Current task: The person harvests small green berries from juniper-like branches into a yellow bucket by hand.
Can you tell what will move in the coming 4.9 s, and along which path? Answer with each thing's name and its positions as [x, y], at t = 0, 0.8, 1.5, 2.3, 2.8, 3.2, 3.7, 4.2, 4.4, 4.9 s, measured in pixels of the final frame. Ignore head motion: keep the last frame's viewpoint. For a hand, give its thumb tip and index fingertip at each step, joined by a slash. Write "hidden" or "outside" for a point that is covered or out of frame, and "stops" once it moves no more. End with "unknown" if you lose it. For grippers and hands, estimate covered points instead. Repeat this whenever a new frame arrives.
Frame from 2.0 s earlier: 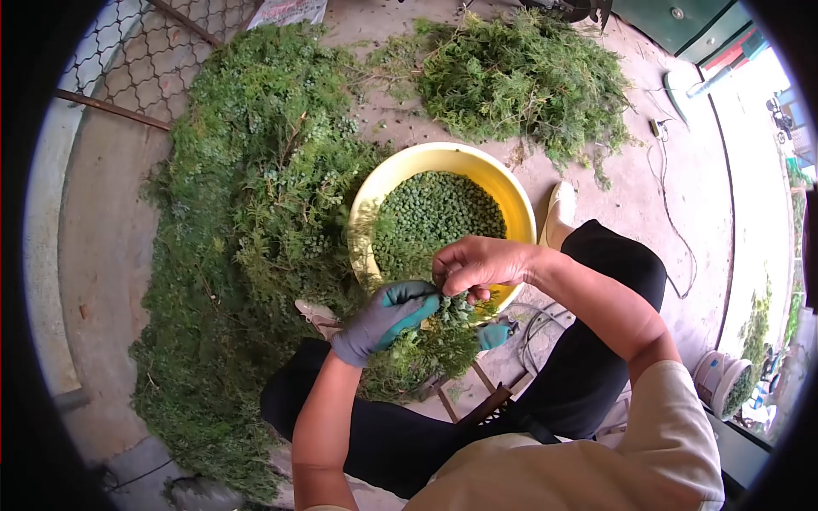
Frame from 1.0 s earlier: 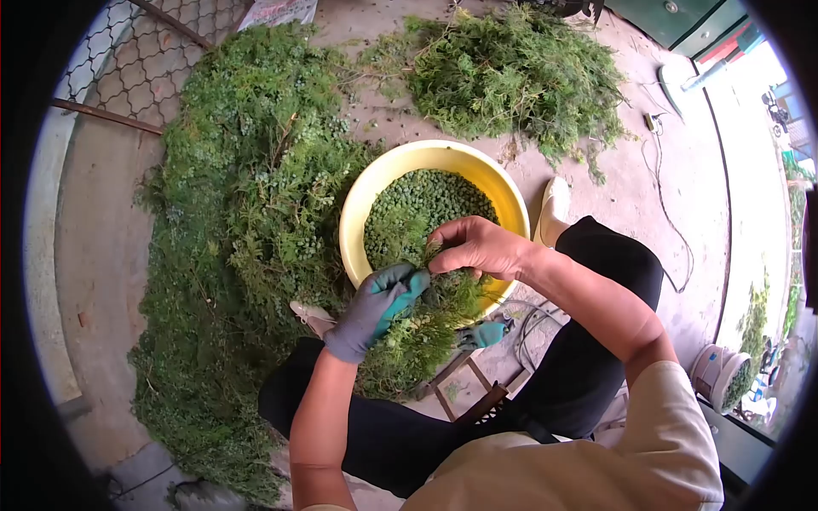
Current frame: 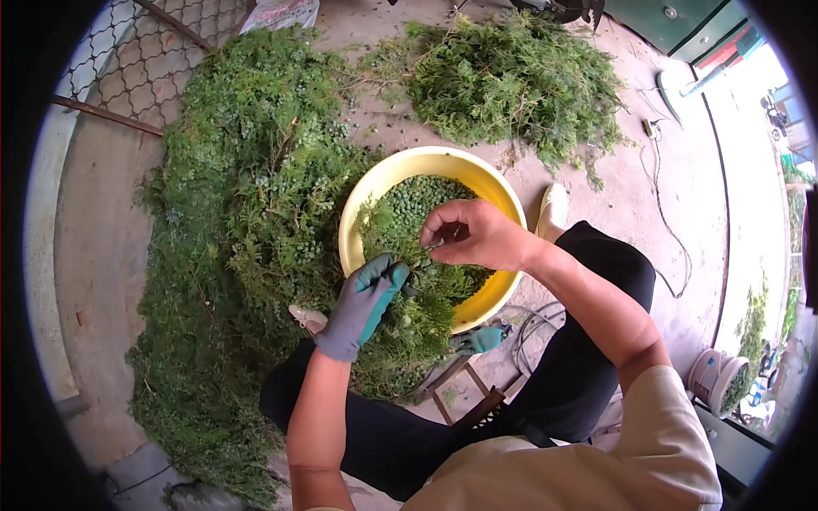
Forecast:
leafy juniper branch: [409, 281] [408, 275] [405, 256] [404, 262] [407, 262] [407, 265] [405, 264] [408, 270] [410, 270] [399, 256]
left hand: [394, 275]/[401, 263] [388, 263]/[390, 247] [377, 259]/[382, 247] [381, 252]/[389, 240] [393, 240]/[403, 244] [372, 246]/[380, 240] [380, 249]/[388, 241] [388, 257]/[397, 249] [386, 258]/[394, 250] [363, 235]/[368, 239]
right hand: [437, 260]/[427, 246] [444, 239]/[438, 245] [445, 204]/[445, 210] [428, 276]/[422, 276] [414, 258]/[417, 236] [427, 242]/[433, 245] [415, 258]/[419, 234] [417, 258]/[414, 230] [418, 252]/[419, 239] [440, 245]/[436, 221]

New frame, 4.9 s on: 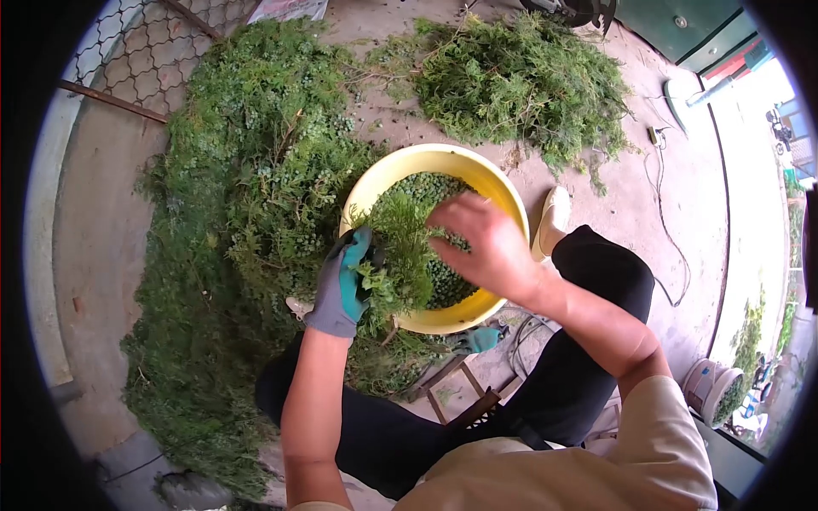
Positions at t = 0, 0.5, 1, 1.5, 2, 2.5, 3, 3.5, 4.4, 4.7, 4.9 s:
leafy juniper branch: [401, 253] [417, 253] [412, 250] [416, 240] [411, 246] [409, 256] [409, 249] [414, 243] [394, 248] [408, 251] [408, 247]
left hand: [366, 230]/[371, 234] [381, 249]/[397, 237] [377, 251]/[396, 244] [399, 244]/[414, 235] [400, 250]/[410, 237] [389, 245]/[404, 236] [390, 247]/[398, 230] [409, 251]/[414, 237] [368, 246]/[370, 231] [390, 247]/[392, 236] [407, 254]/[410, 244]
right hand: [444, 243]/[441, 219] [411, 250]/[416, 227] [447, 212]/[450, 197] [442, 251]/[436, 234] [431, 261]/[441, 244] [441, 246]/[438, 242] [420, 277]/[432, 250] [438, 262]/[449, 258] [484, 198]/[475, 196] [439, 249]/[436, 220] [427, 260]/[421, 225]

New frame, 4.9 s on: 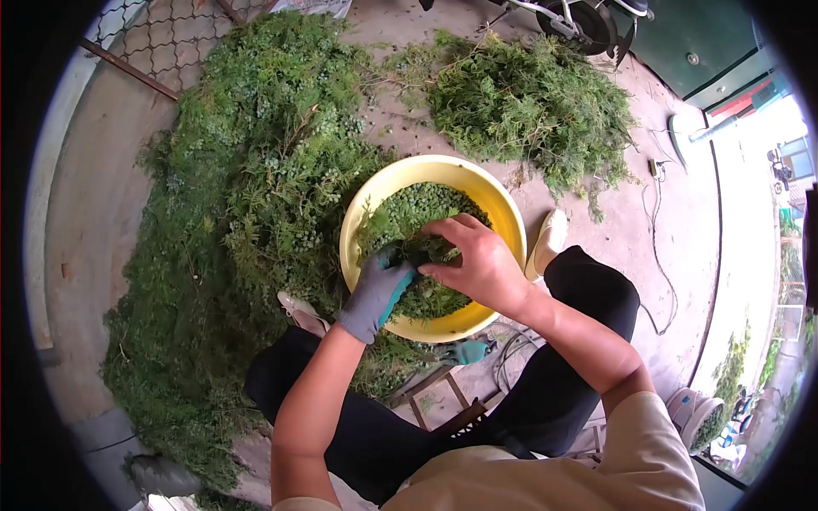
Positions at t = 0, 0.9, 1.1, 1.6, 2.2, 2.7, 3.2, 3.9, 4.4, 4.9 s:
leafy juniper branch: [415, 253] [418, 255] [417, 249] [417, 264] [421, 257] [416, 262] [422, 252] [421, 262] [434, 271] [415, 248]
left hand: [414, 259]/[417, 250] [389, 255]/[401, 243] [392, 249]/[408, 241] [393, 252]/[408, 244] [405, 250]/[415, 245] [392, 249]/[402, 242] [404, 238]/[412, 232] [397, 242]/[401, 236] [417, 254]/[426, 243] [391, 241]/[407, 227]
right hand: [437, 267]/[435, 232] [440, 278]/[443, 279] [427, 272]/[444, 261] [449, 273]/[446, 283] [444, 249]/[450, 243] [462, 238]/[467, 241] [439, 285]/[443, 269] [459, 242]/[456, 246] [467, 209]/[464, 231] [425, 288]/[425, 268]

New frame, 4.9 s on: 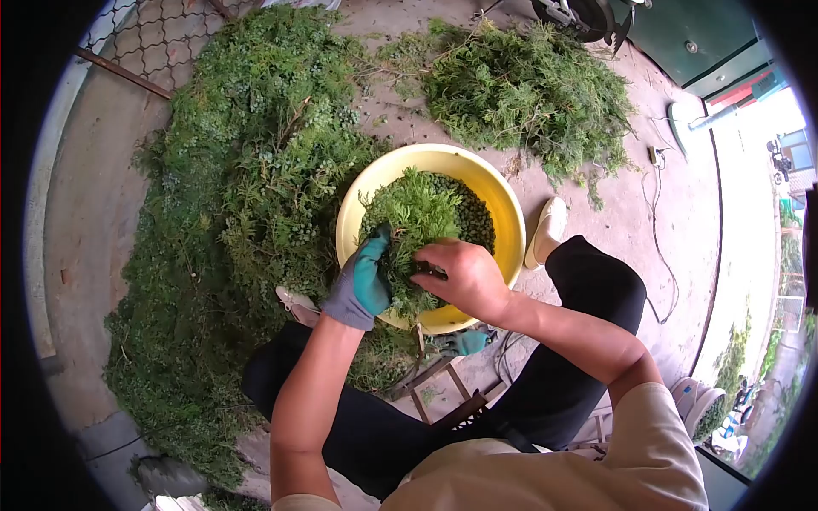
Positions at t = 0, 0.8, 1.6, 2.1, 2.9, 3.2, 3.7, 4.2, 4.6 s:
leafy juniper branch: [410, 239] [404, 239] [397, 232] [383, 243] [390, 240] [405, 221] stops
left hand: [385, 232]/[402, 217] [379, 235]/[397, 221] [365, 217]/[386, 204] [348, 229]/[366, 221] [364, 234]/[382, 218] [395, 277]/[395, 239] [391, 251]/[402, 241] [389, 249]/[408, 244] [392, 246]/[410, 233]
right hand: [421, 280]/[421, 259] [416, 272]/[420, 259] [405, 287]/[401, 266] [400, 334]/[395, 323] [399, 280]/[394, 249] [411, 245]/[409, 210] [420, 253]/[427, 229] [424, 245]/[426, 207] [424, 255]/[422, 213]

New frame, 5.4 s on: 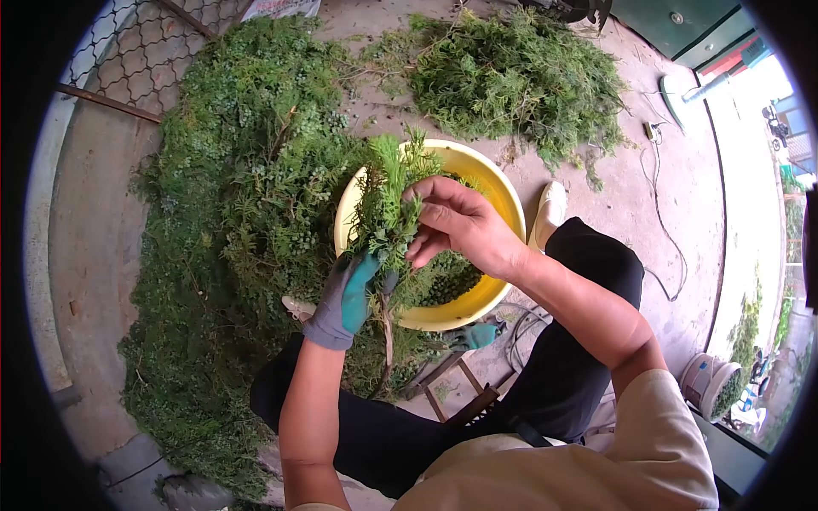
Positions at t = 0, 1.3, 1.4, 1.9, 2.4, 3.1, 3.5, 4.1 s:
leafy juniper branch: [390, 227] [396, 228] [399, 226] [409, 229] [405, 232] [411, 235] [412, 232] [421, 227]
left hand: [372, 251]/[392, 237] [354, 251]/[370, 243] [359, 243]/[377, 232] [379, 245]/[398, 239] [363, 237]/[379, 234] [367, 237]/[377, 235] [357, 226]/[370, 232] [377, 227]/[388, 240]
right hand: [422, 212]/[410, 204] [468, 213]/[461, 221] [449, 223]/[450, 230] [421, 252]/[426, 232] [424, 253]/[423, 252] [447, 222]/[460, 241] [523, 160]/[523, 189] [410, 238]/[431, 230]

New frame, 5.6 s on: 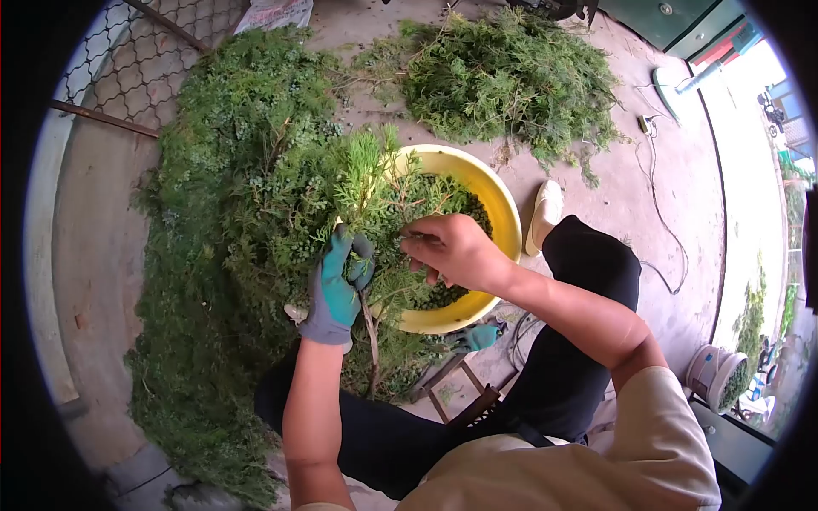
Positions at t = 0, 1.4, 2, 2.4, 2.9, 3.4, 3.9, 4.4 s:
leafy juniper branch: [383, 233] [358, 234] [452, 71] hidden hidden hidden hidden hidden
left hand: [342, 233]/[354, 238] [283, 242]/[283, 226] [289, 240]/[304, 242] [288, 259]/[306, 251] [239, 306]/[263, 281] [252, 320]/[273, 296] [429, 354]/[437, 339] [488, 356]/[487, 345]
right hand: [413, 244]/[414, 245] [422, 276]/[433, 270] [507, 149]/[500, 148] [452, 260]/[452, 254] [368, 273]/[362, 269] [451, 246]/[444, 240] [481, 238]/[481, 228] [453, 242]/[464, 246]

